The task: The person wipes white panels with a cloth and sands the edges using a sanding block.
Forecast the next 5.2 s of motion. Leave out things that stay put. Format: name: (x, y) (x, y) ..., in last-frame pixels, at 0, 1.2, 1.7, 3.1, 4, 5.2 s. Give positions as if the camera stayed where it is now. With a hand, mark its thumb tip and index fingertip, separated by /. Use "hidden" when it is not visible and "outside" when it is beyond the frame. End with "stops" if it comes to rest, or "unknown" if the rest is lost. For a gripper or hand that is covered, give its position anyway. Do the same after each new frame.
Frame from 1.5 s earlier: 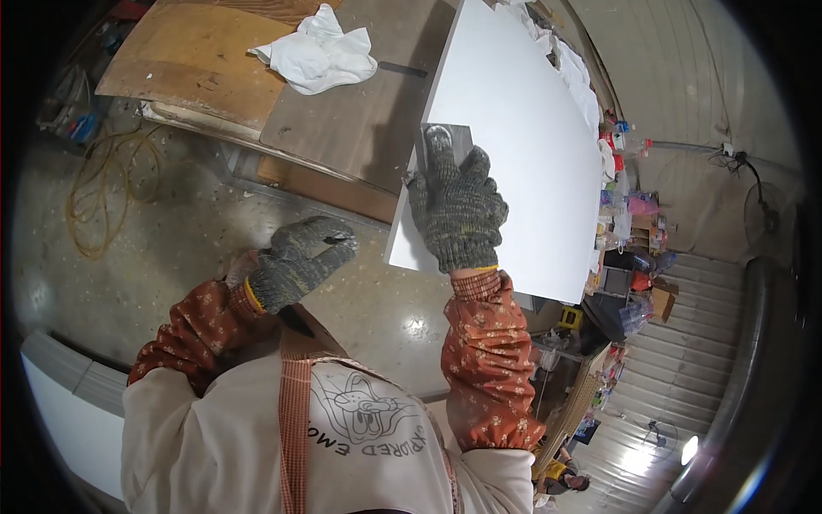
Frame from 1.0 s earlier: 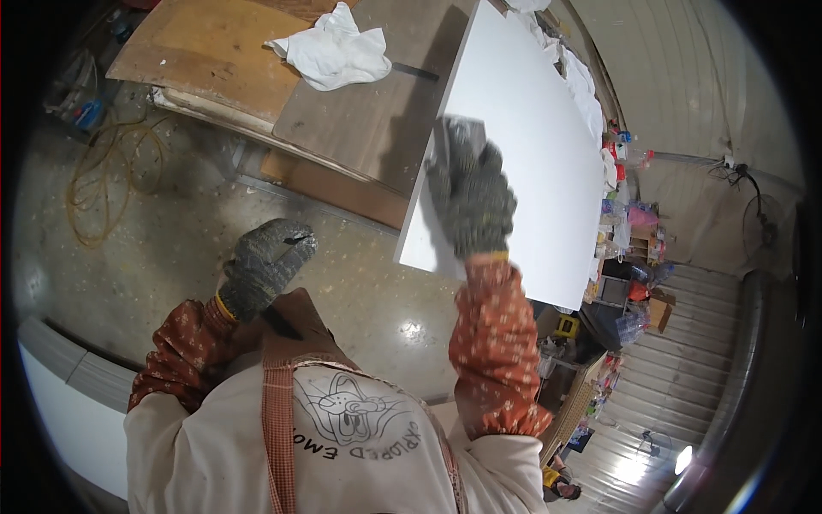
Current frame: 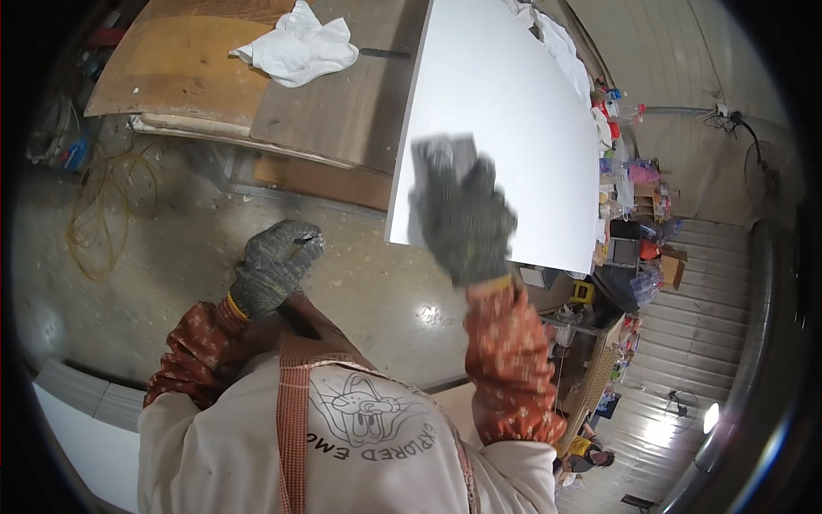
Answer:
gray sanding block: (444, 159) (401, 245) (403, 95) (381, 110) (365, 166) (388, 165)
left hand: (308, 250)/(313, 238) (384, 273)/(438, 215) (384, 121)/(414, 94) (363, 125)/(400, 96) (345, 179)/(399, 148) (360, 179)/(416, 157)
right hand: (424, 202)/(447, 166) (389, 261)/(426, 203) (468, 192)/(493, 181) (473, 188)/(490, 177) (469, 182)/(487, 169) (476, 185)/(492, 172)

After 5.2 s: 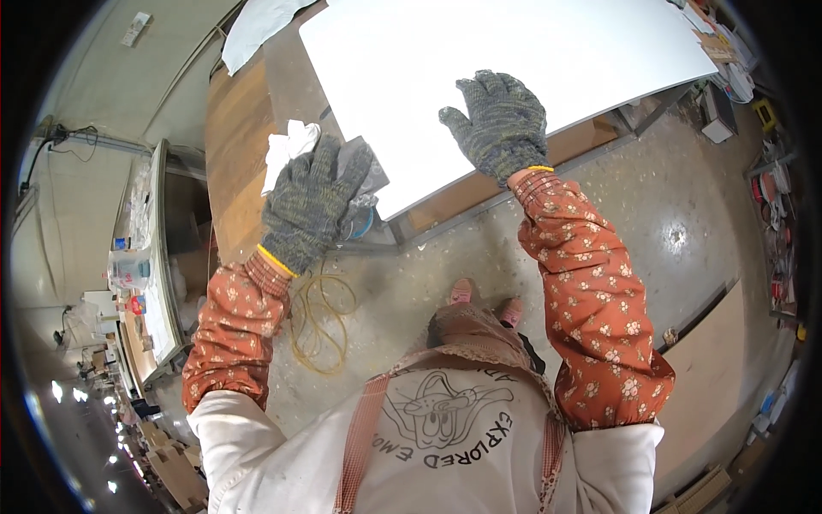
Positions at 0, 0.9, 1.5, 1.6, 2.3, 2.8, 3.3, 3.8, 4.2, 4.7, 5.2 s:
gray sanding block: (358, 173) (313, 170) (356, 180) (367, 169) (341, 175) (369, 171) (358, 157) (318, 30) (337, 48) (331, 24) (344, 54)
left hand: (358, 197)/(365, 151) (323, 187)/(312, 144) (361, 197)/(365, 150) (366, 197)/(371, 149) (350, 193)/(337, 149) (377, 199)/(375, 145) (377, 183)/(357, 139) (331, 37)/(326, 20) (346, 61)/(343, 40) (329, 37)/(336, 22) (349, 67)/(352, 49)
right hand: (451, 107)/(472, 77) (449, 112)/(468, 83) (454, 114)/(473, 83) (455, 113)/(473, 83) (458, 114)/(475, 84) (457, 114)/(474, 84) (458, 119)/(470, 89) (475, 126)/(486, 95) (487, 130)/(493, 98) (481, 129)/(474, 92) (485, 124)/(495, 92)

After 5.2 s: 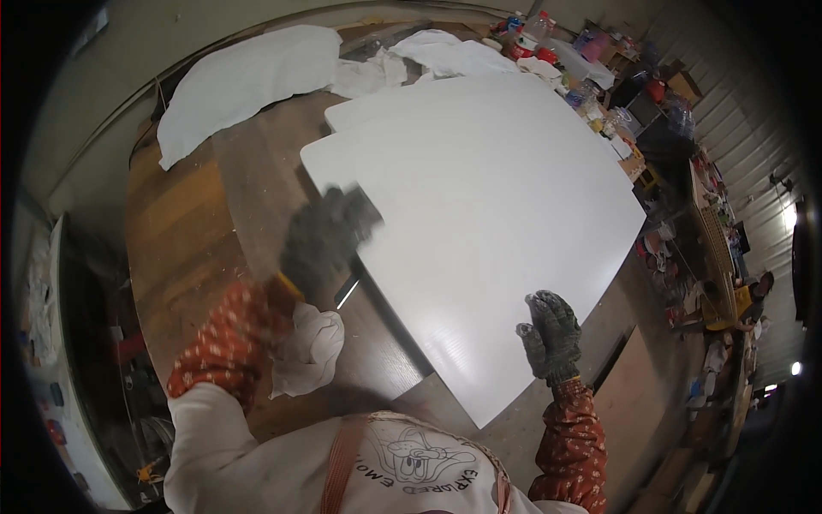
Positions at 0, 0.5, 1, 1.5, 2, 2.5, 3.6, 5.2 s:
gray sanding block: (358, 215) (451, 330) (422, 203) (351, 163) (460, 117) (375, 187) (434, 156) (315, 248)
white panel with rounded corners: (488, 225) (488, 225) (495, 196) (514, 220) (498, 235) (488, 225) (488, 232) (474, 225)
left hand: (366, 236)/(367, 209) (453, 372)/(459, 298) (349, 224)/(348, 221) (349, 213)/(344, 219) (359, 289)/(359, 270) (357, 294)/(350, 272) (362, 292)/(359, 273) (309, 232)/(352, 238)
right hand: (524, 325)/(535, 299) (432, 382)/(437, 328) (424, 218)/(431, 185) (348, 189)/(346, 155) (451, 126)/(456, 108) (378, 214)/(361, 185) (437, 178)/(440, 153) (340, 259)/(312, 240)

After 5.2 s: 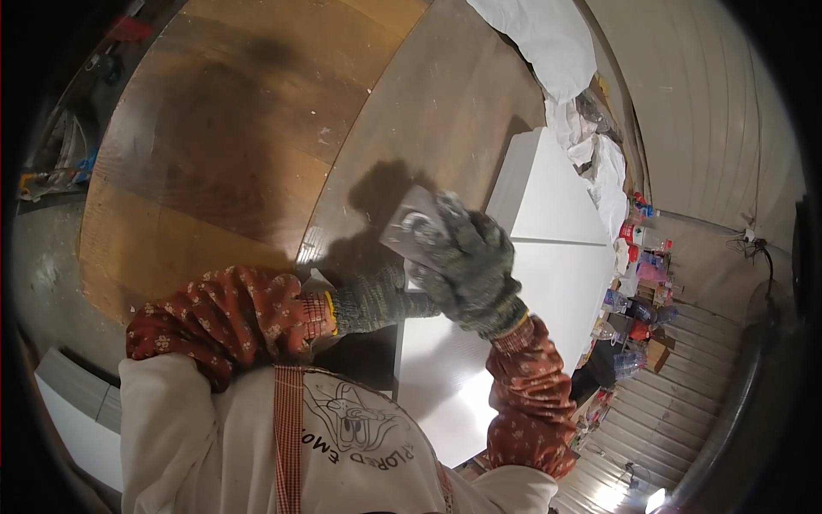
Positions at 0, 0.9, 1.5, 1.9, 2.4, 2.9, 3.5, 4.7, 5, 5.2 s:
gray sanding block: (419, 229) (439, 217) (520, 257) (499, 433) (416, 509) (416, 513) (456, 477) (524, 197) (602, 224) (554, 195)
small white wiping cloth: (317, 281) (317, 281) (293, 321) (430, 274) (474, 238) (421, 223) (404, 183) (444, 376) (443, 385) (433, 383)
white panel with rounded corners: (507, 334) (510, 334) (396, 235) stops
left hand: (448, 232)/(449, 257) (427, 303)/(420, 269) (313, 339)/(334, 323) (456, 289)/(484, 250) (507, 266)/(528, 246) (482, 259)/(476, 210) (465, 204)/(445, 161) (462, 378)/(465, 373) (459, 385)/(466, 381) (450, 385)/(460, 379)
right hand: (428, 268)/(425, 221) (428, 256)/(412, 213) (510, 285)/(530, 251) (489, 440)/(502, 432) (408, 511)/(418, 509) outside/(419, 511) (453, 479)/(458, 474) (505, 212)/(513, 194) (596, 223)/(596, 215) (540, 205)/(544, 193)

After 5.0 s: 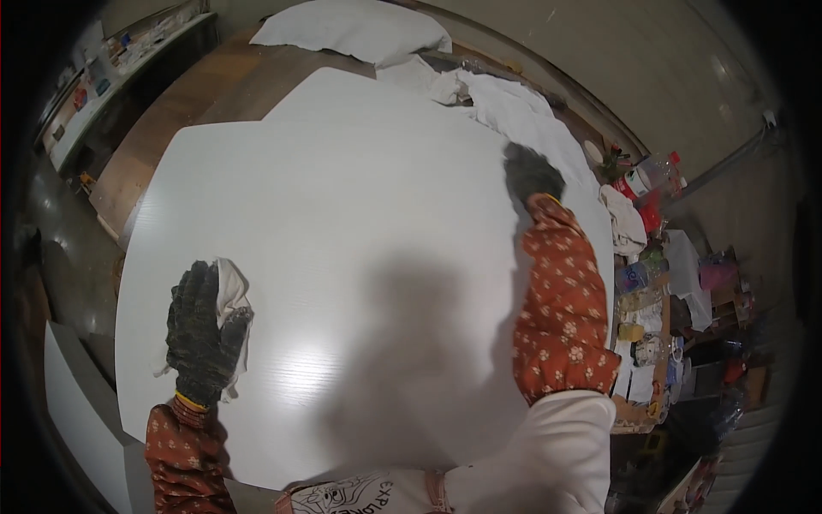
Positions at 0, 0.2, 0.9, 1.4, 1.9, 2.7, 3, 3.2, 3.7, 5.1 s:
gray sanding block: (520, 157) (405, 135) (436, 137) (494, 151) (557, 179) (539, 195) (544, 230) (545, 272) (542, 315) (531, 433)
small white wiping cloth: (226, 315) (222, 312) (207, 311) (207, 309) (239, 437) (279, 420) (245, 416) (211, 431) (398, 455) (326, 455)
white panel with rounded corners: (340, 270) (340, 270) (340, 270) (340, 270) (349, 264) (323, 225) (322, 235) (307, 235) (298, 243) (323, 245)
left hand: (236, 314)/(210, 271) (226, 310)/(207, 268) (211, 307)/(189, 272) (210, 300)/(186, 264) (241, 440)/(202, 411) (273, 409)/(245, 383) (241, 411)/(215, 382) (217, 425)/(190, 397) (389, 471)/(408, 449) (313, 464)/(332, 450)
right hand: (506, 156)/(507, 151) (386, 147)/(395, 139) (420, 146)/(424, 137) (471, 157)/(479, 144) (545, 187)/(558, 174) (542, 204)/(540, 191) (545, 244)/(545, 224) (542, 298)/(553, 264) (537, 343)/(538, 319) (511, 457)/(535, 430)

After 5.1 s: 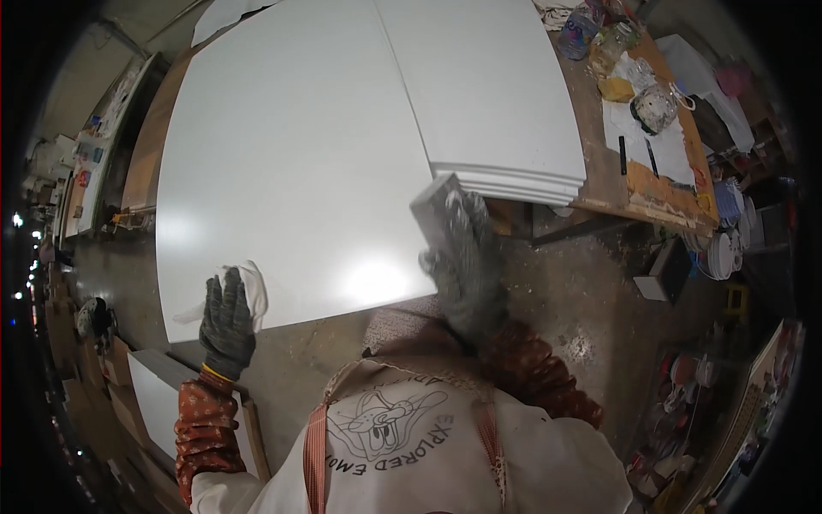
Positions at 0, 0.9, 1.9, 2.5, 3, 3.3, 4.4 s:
gray sanding block: (441, 213) (439, 277) (564, 225) (517, 197) (473, 225) (527, 187) (594, 132)
small white wiping cloth: (247, 293) (258, 275) (268, 268) (274, 274) (277, 274) (299, 261) (373, 207)
white panel with rounded corners: (289, 148) (305, 140) (304, 129) (308, 139) (300, 146) (311, 134) (336, 95)
left hand: (245, 310)/(239, 279) (251, 286)/(250, 253) (266, 289)/(266, 245) (270, 291)/(270, 253) (273, 288)/(270, 250) (300, 279)/(298, 233) (393, 251)/(362, 178)
right hand: (423, 260)/(449, 209) (425, 292)/(442, 265) (527, 231)/(546, 199) (502, 234)/(510, 201) (460, 217)/(460, 212) (463, 245)/(483, 202) (597, 128)/(595, 98)

